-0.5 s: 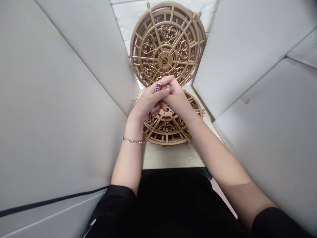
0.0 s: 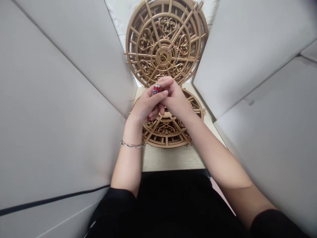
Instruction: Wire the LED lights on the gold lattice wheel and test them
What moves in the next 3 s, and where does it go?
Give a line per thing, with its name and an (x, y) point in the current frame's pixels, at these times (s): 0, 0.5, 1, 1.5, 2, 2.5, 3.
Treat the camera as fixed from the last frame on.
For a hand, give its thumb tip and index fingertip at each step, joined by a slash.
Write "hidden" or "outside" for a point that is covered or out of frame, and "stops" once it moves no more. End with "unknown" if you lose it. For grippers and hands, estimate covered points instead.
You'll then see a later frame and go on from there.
red batteries joined end to end: (153, 103) (153, 104) (148, 101) (146, 103) (139, 102) (145, 101) (148, 104)
left hand: (167, 92)/(173, 82) (169, 95)/(173, 85) (162, 92)/(167, 83) (152, 82)/(159, 80) (131, 77)/(140, 86) (133, 77)/(149, 91) (140, 75)/(149, 98)
right hand: (154, 94)/(155, 85) (157, 97)/(156, 84) (150, 94)/(148, 84) (149, 95)/(148, 99) (154, 103)/(156, 105) (154, 76)/(154, 80) (152, 87)/(150, 92)

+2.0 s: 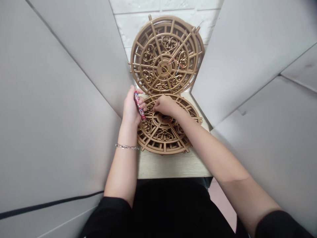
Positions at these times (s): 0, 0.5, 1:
red batteries joined end to end: (140, 107) (146, 107) (149, 110)
left hand: (134, 84)/(142, 92) (136, 84)/(150, 97) (143, 82)/(150, 104)
right hand: (154, 109)/(157, 111) (156, 85)/(156, 87) (153, 94)/(152, 99)

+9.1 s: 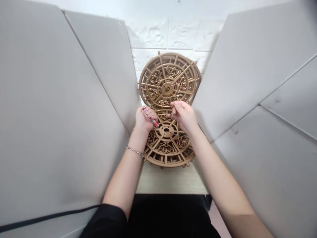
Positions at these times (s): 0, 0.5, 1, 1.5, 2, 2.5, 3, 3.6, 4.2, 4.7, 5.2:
left hand: (146, 106)/(145, 111) (150, 105)/(149, 110) (148, 106)/(145, 112) (148, 105)/(148, 111) (148, 102)/(153, 112) (145, 106)/(149, 111) stops
right hand: (174, 102)/(171, 104) (163, 124)/(163, 127) (155, 131)/(157, 133) (158, 130)/(159, 130) (167, 124)/(169, 126) (166, 124)/(166, 125) (164, 127)/(164, 128) stops

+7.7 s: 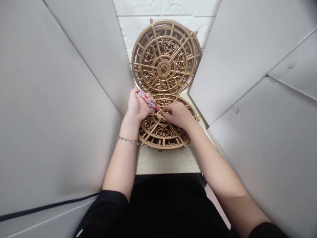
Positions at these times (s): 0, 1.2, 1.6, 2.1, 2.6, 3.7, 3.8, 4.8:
right hand: (162, 112)/(163, 116) (161, 109)/(162, 111) stops

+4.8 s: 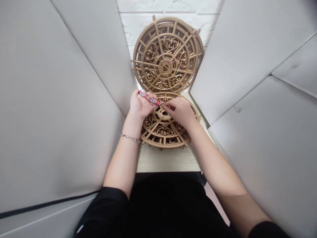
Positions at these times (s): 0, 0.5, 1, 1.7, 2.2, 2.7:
right hand: (163, 106)/(164, 108) (163, 107)/(163, 109) (163, 109)/(162, 110) (164, 104)/(164, 106) (165, 103)/(165, 106) (164, 103)/(162, 102)

